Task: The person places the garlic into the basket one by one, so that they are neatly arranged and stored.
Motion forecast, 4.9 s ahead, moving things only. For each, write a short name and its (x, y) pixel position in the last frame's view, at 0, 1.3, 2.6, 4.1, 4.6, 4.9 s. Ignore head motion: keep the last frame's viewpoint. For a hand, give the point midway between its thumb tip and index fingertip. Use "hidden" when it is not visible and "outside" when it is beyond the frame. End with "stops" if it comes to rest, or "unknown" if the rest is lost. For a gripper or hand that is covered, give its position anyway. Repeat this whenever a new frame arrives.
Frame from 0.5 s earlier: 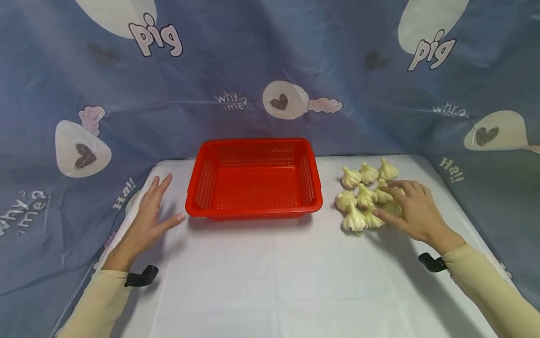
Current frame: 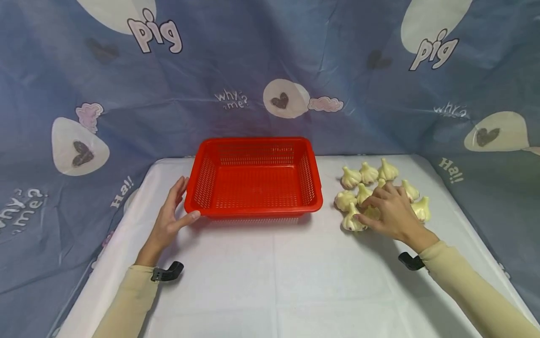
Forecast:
white garlic bulb: (353, 221) (353, 219) (351, 216) (324, 173) (309, 159) (303, 154)
right hand: (355, 214) (351, 224) (346, 219) (320, 177) (304, 164) (297, 157)

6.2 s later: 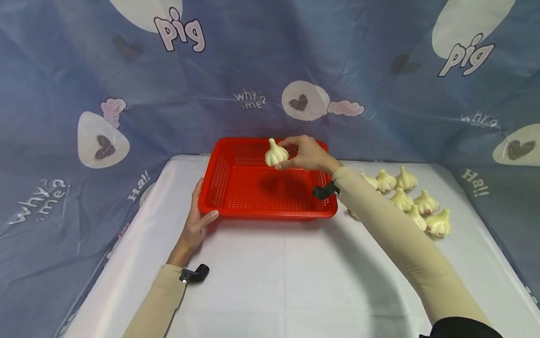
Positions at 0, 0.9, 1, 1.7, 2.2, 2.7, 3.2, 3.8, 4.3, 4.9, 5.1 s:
white garlic bulb: (276, 155) (256, 158) (255, 157) (248, 160) (243, 163) (240, 166) stops
right hand: (270, 159) (251, 160) (249, 160) (242, 162) (237, 165) (235, 168) (234, 169) (233, 169) (234, 169) (243, 163) (252, 159)

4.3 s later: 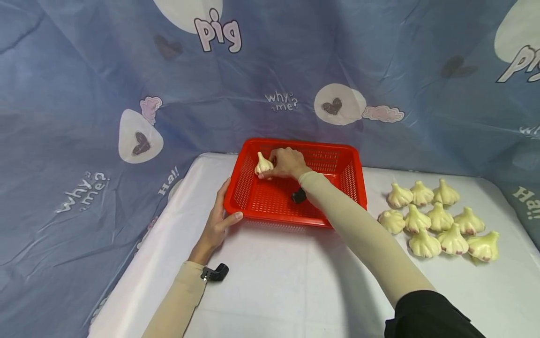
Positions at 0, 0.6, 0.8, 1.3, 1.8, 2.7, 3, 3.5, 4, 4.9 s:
white garlic bulb: (424, 244) (424, 244) (424, 244) (424, 244) (424, 244) (424, 244) (427, 246) (425, 246) (423, 247) (409, 226)
right hand: (260, 170) (270, 165) (280, 161) (347, 156) (395, 192) (422, 246) (421, 247) (420, 247) (416, 247) (403, 225)

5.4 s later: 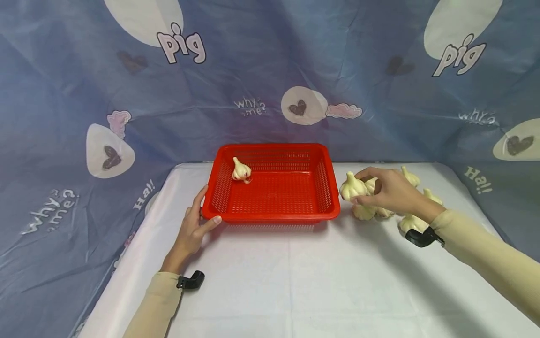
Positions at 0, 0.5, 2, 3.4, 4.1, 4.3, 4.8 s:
white garlic bulb: (353, 189) (331, 165) (282, 162) (266, 167) (262, 168) stops
right hand: (349, 190) (327, 168) (279, 164) (261, 170) (256, 171) stops

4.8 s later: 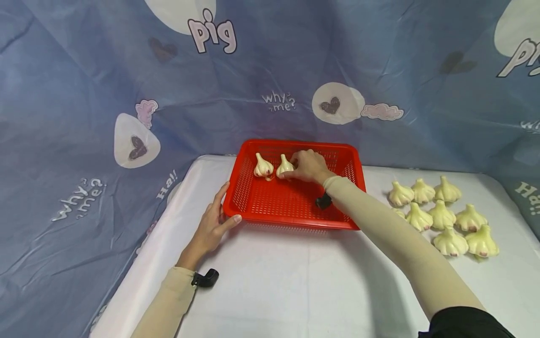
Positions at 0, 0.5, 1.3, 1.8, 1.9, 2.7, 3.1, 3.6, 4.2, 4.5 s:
right hand: (280, 171) (280, 172) (280, 173) (291, 167) (296, 163) (361, 172) (400, 194) (440, 228) (442, 241) (442, 244)

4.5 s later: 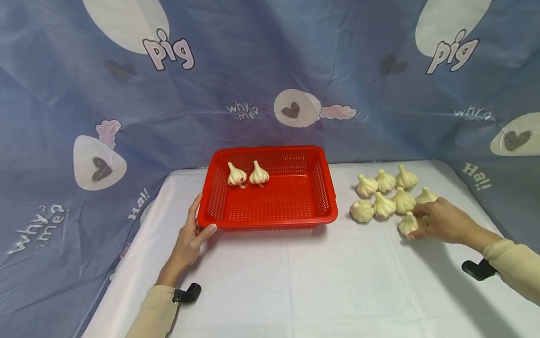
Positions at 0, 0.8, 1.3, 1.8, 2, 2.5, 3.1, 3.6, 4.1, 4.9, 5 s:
white garlic bulb: (409, 224) (410, 225) (410, 221) (401, 208) (398, 207) (382, 188) (349, 168) (323, 166) (310, 161) (298, 157) (296, 155)
right hand: (403, 228) (405, 229) (402, 223) (393, 212) (390, 207) (375, 190) (342, 172) (316, 170) (304, 165) (291, 160) (289, 160)

